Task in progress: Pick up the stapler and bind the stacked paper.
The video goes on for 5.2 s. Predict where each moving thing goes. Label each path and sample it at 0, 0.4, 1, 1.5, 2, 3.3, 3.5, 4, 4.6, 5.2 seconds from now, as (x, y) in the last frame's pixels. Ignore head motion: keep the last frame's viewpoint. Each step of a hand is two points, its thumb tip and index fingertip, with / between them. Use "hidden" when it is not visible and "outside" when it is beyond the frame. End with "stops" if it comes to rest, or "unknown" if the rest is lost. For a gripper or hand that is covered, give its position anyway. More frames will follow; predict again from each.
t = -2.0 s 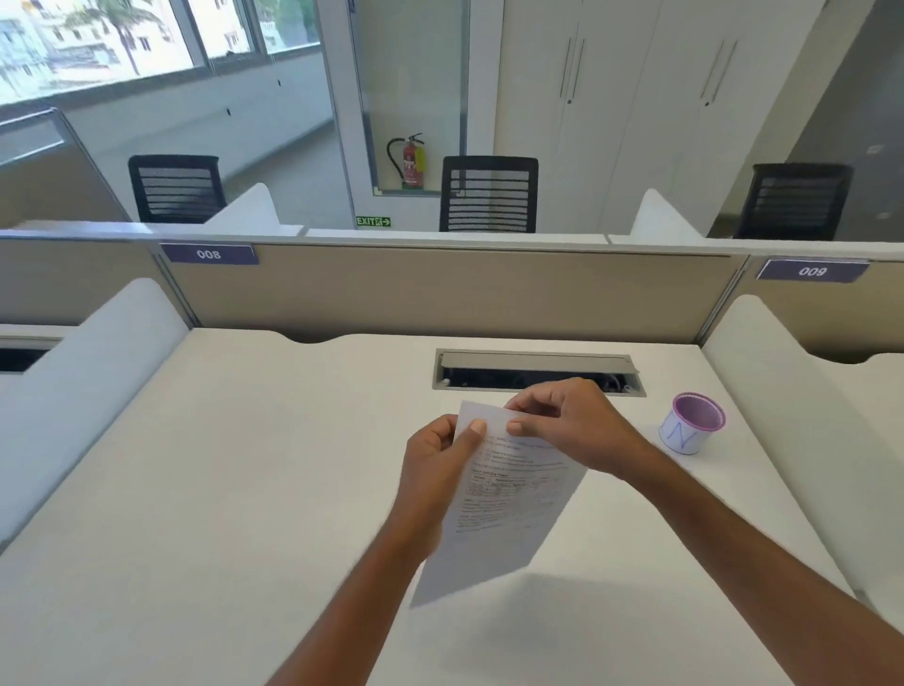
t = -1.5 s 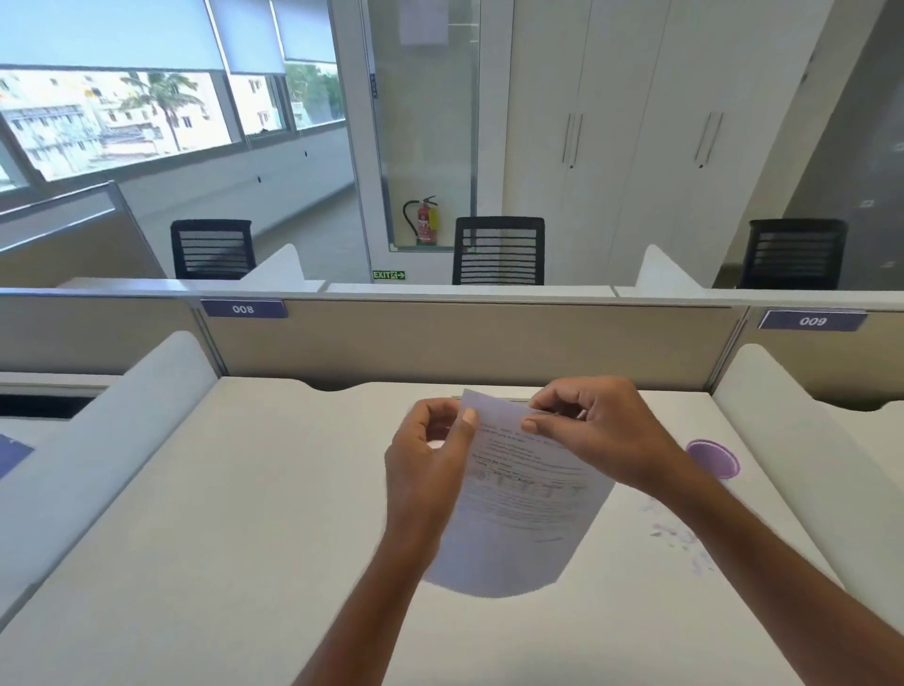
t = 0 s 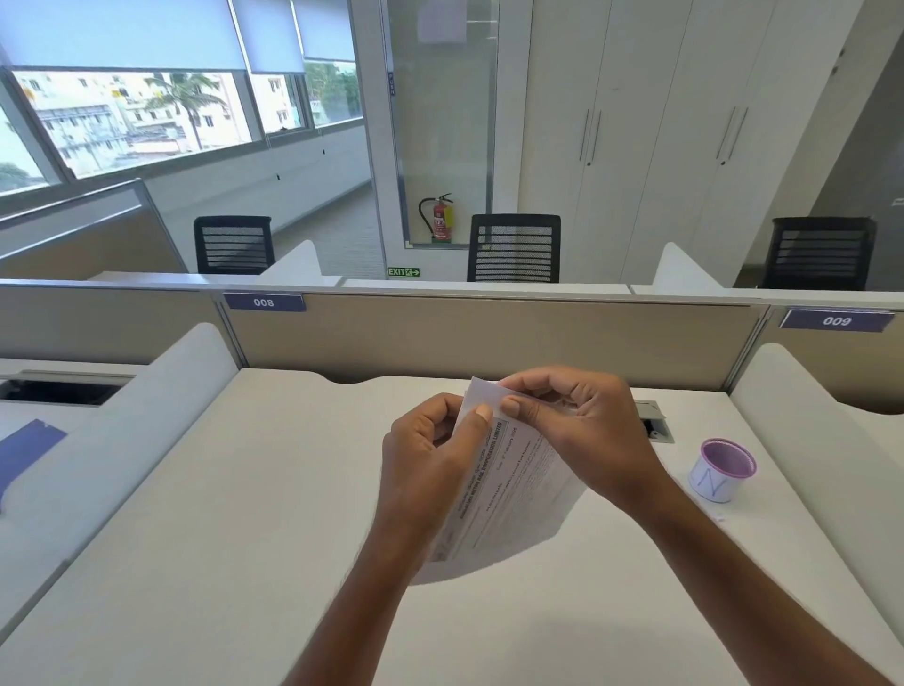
printed white paper sheets: (506, 488) (514, 493) (502, 493) (462, 518) (469, 507) (470, 507) (479, 506) (485, 516) (491, 536) (490, 532)
small grey and orange stapler: (552, 482) (552, 482) (552, 482) (552, 482) (553, 479) (508, 422) (502, 424) (506, 429) (509, 439) (511, 452)
left hand: (479, 403)/(491, 425) (487, 408)/(498, 426) (472, 422)/(486, 437) (451, 448)/(461, 458) (451, 447)/(460, 454) (462, 424)/(475, 431) (465, 428)/(482, 431) (472, 428)/(492, 438) (467, 414)/(486, 445) (471, 419)/(474, 466)
right hand: (509, 401)/(502, 392) (519, 400)/(513, 390) (542, 389)/(539, 385) (560, 486)/(563, 469) (569, 486)/(568, 486) (504, 428)/(506, 419) (501, 431)/(501, 422) (505, 439)/(506, 423) (496, 453)/(494, 427) (502, 450)/(502, 429)

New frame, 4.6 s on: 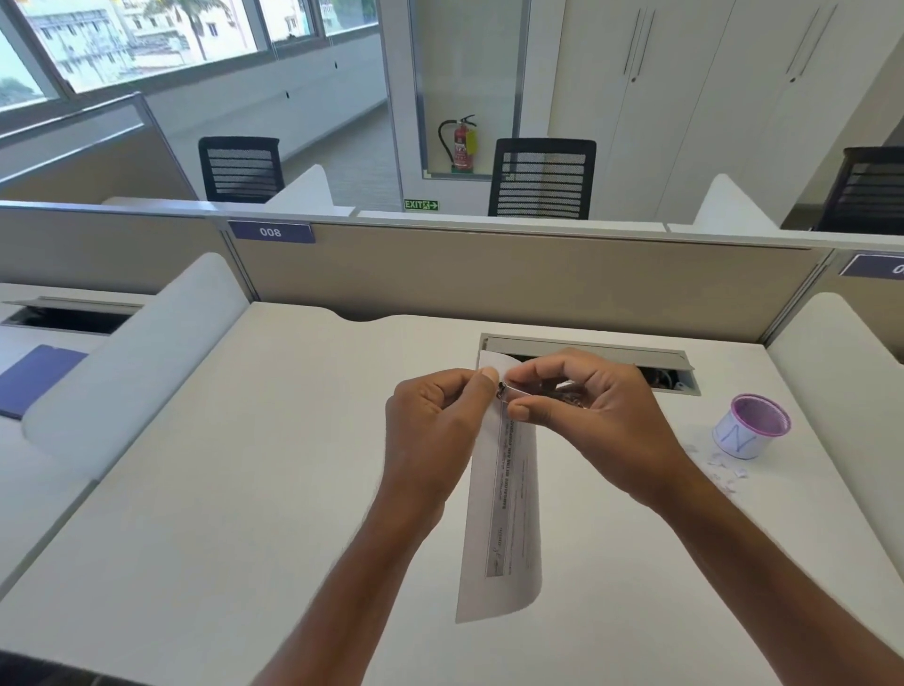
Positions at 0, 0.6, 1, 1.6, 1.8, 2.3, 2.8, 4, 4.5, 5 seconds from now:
printed white paper sheets: (504, 495) (504, 491) (505, 468) (516, 478) (515, 477) (519, 481) (518, 486) (483, 404) (464, 411) (430, 422)
small grey and orange stapler: (531, 393) (532, 407) (545, 382) (546, 390) (546, 393) (543, 395) (546, 404) (543, 425) (578, 414) (570, 430)
left hand: (485, 363)/(504, 398) (489, 369)/(489, 419) (493, 359)/(509, 395) (504, 372)/(523, 388) (502, 374)/(518, 392) (496, 382)/(514, 396) (498, 385)/(516, 398) (510, 422)/(512, 411) (503, 424)/(509, 417) (512, 425)/(528, 419)
right hand: (516, 408)/(514, 379) (521, 403)/(523, 381) (542, 397)/(544, 369) (549, 406)/(547, 381) (550, 408)/(545, 384) (546, 411)/(541, 384) (551, 401)/(540, 388) (553, 420)/(542, 404) (556, 426)/(544, 392) (545, 435)/(548, 417)

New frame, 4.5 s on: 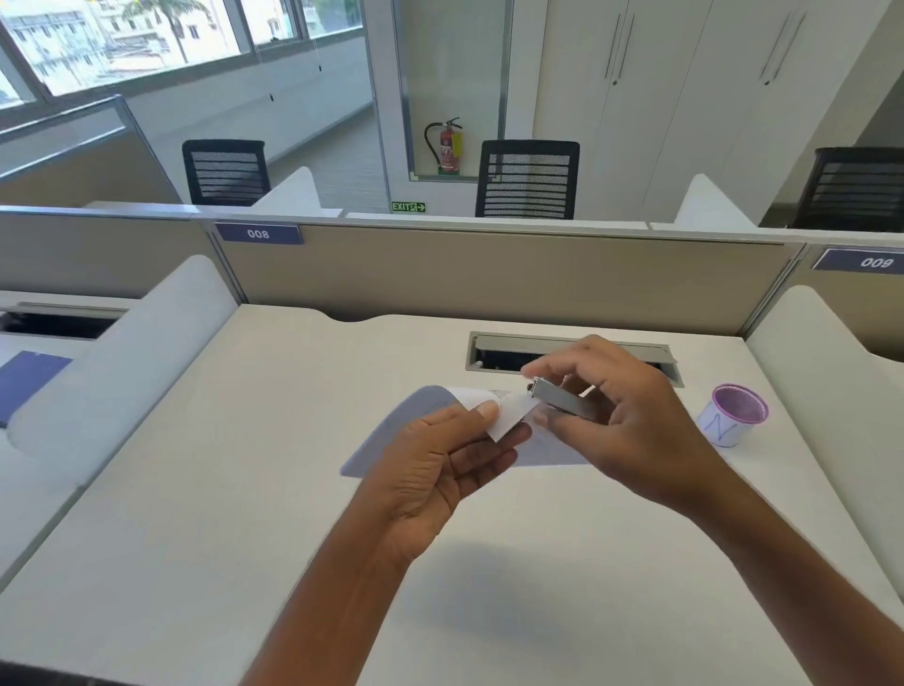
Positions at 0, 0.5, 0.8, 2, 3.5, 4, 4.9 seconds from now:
printed white paper sheets: (455, 400) (422, 410) (429, 408) (412, 425) (409, 435) (405, 435) (404, 442)
small grey and orange stapler: (564, 399) (557, 414) (560, 417) (555, 430) (563, 430) stops
left hand: (492, 411)/(498, 406) (501, 411)/(517, 406) (504, 412)/(523, 410) (489, 405)/(524, 424) (494, 409)/(530, 426) (490, 407)/(531, 418) (499, 412)/(538, 429)
right hand: (543, 412)/(531, 379) (533, 420)/(535, 403) (533, 418)/(541, 405) (520, 431)/(526, 408) (527, 432)/(535, 406) (528, 428)/(538, 400) (531, 435)/(535, 404)

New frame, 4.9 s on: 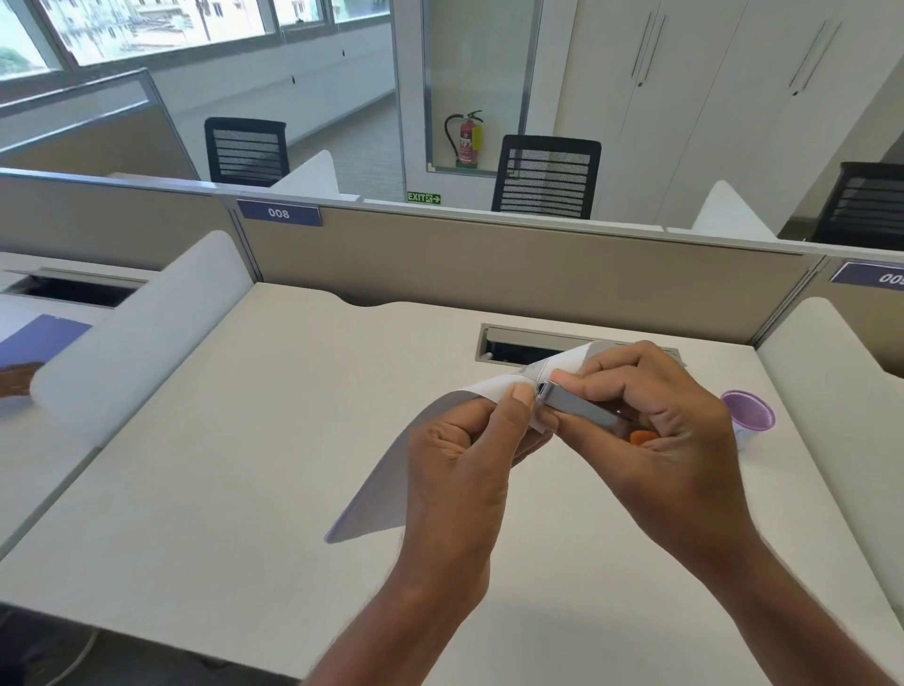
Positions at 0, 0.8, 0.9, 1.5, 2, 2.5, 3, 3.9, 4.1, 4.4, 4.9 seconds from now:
printed white paper sheets: (428, 413) (427, 411) (428, 411) (423, 415) (413, 403) (411, 413) (420, 419) (424, 408) (424, 408) (422, 406) (546, 438)
small grey and orange stapler: (588, 410) (585, 405) (585, 406) (576, 418) (563, 427) (582, 407) (575, 402) (573, 427) (591, 403) (588, 397) (601, 371)
left hand: (521, 391)/(559, 409) (517, 392)/(554, 407) (517, 393)/(555, 404) (505, 379)/(538, 389) (496, 363)/(528, 375) (499, 372)/(540, 383) (507, 383)/(547, 395) (501, 378)/(533, 397) (498, 378)/(514, 391) (498, 375)/(525, 384) (515, 371)/(533, 397)
right hand: (551, 414)/(557, 385) (549, 415)/(559, 391) (550, 418)/(562, 399) (548, 417)/(550, 395) (542, 431)/(541, 413) (550, 405)/(556, 378) (550, 407)/(555, 399) (557, 420)/(559, 399) (598, 377)/(583, 354) (554, 398)/(551, 355) (576, 358)/(571, 349)

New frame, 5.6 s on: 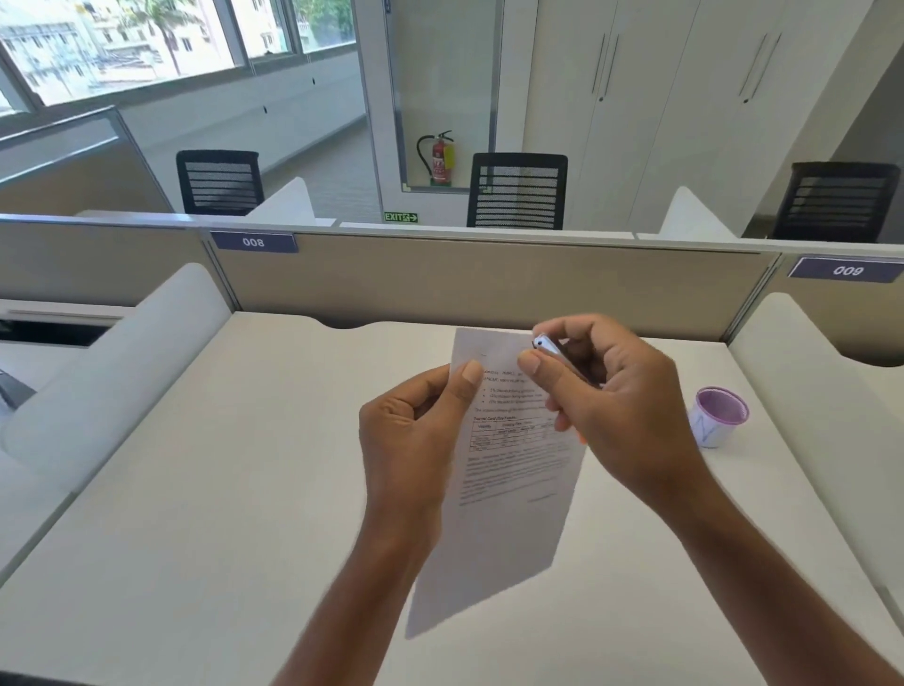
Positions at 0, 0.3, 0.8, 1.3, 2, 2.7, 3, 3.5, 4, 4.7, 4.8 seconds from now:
printed white paper sheets: (501, 474) (490, 467) (515, 485) (518, 492) (511, 476) (523, 474) (524, 478) (519, 487) (517, 474) (518, 484) (514, 470)
small grey and orange stapler: (562, 361) (522, 381) (527, 385) (546, 411) (540, 420) (545, 436) (539, 434) (531, 430) (540, 431) (531, 425) (555, 401)
left hand: (470, 369)/(489, 376) (478, 379)/(503, 378) (487, 384)/(514, 384) (501, 408)/(529, 411) (498, 401)/(505, 375) (491, 407)/(486, 375) (489, 406)/(490, 377) (482, 405)/(508, 397) (496, 407)/(486, 369) (479, 404)/(499, 400) (476, 398)/(497, 395)
right hand: (533, 358)/(540, 340) (519, 384)/(515, 368) (523, 388)/(519, 367) (541, 375)/(537, 354) (535, 400)/(541, 373) (538, 398)/(537, 374) (537, 395)/(527, 376) (526, 398)/(525, 377) (533, 399)/(531, 375) (522, 404)/(527, 376) (524, 402)/(534, 370)

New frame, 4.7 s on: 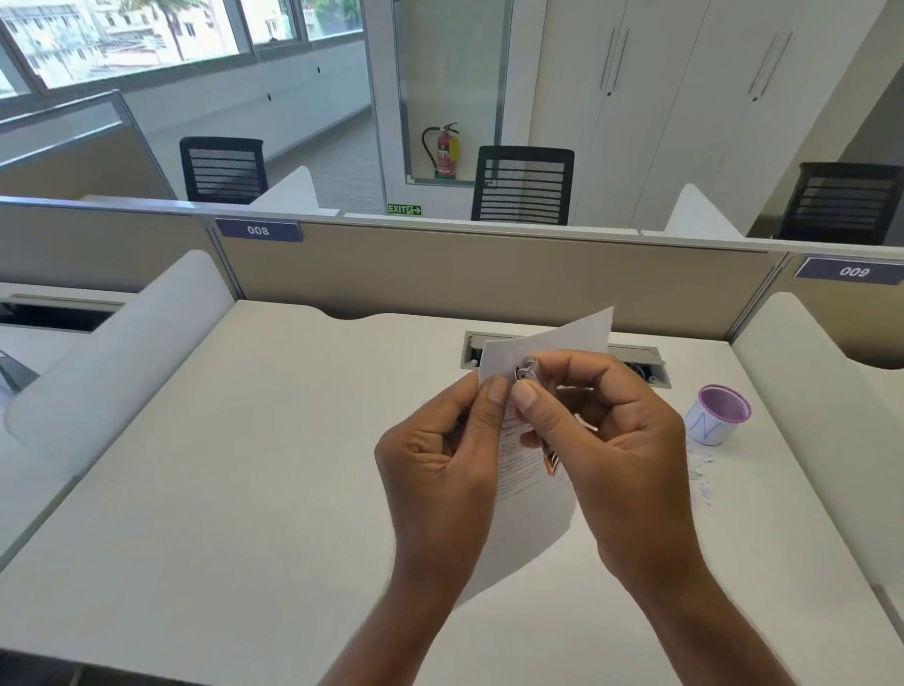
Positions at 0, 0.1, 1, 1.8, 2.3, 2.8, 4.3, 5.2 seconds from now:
printed white paper sheets: (525, 474) (522, 460) (498, 475) (489, 481) (493, 478) (503, 480) (525, 495) (526, 513)
small grey and orange stapler: (541, 414) (565, 392) (600, 374) (592, 371) (591, 370) (591, 373) (595, 369) (598, 384)
left hand: (488, 393)/(508, 390) (486, 388)/(506, 385) (494, 370)/(512, 363) (492, 372)/(513, 375) (496, 373)/(515, 368) (497, 369)/(519, 373) (499, 375)/(518, 388) (508, 387)/(523, 397)
right hand: (532, 394)/(538, 367) (534, 392)/(545, 360) (561, 383)/(566, 351) (552, 388)/(549, 357) (553, 392)/(551, 358) (550, 398)/(545, 361) (563, 405)/(547, 362) (563, 411)/(549, 375)

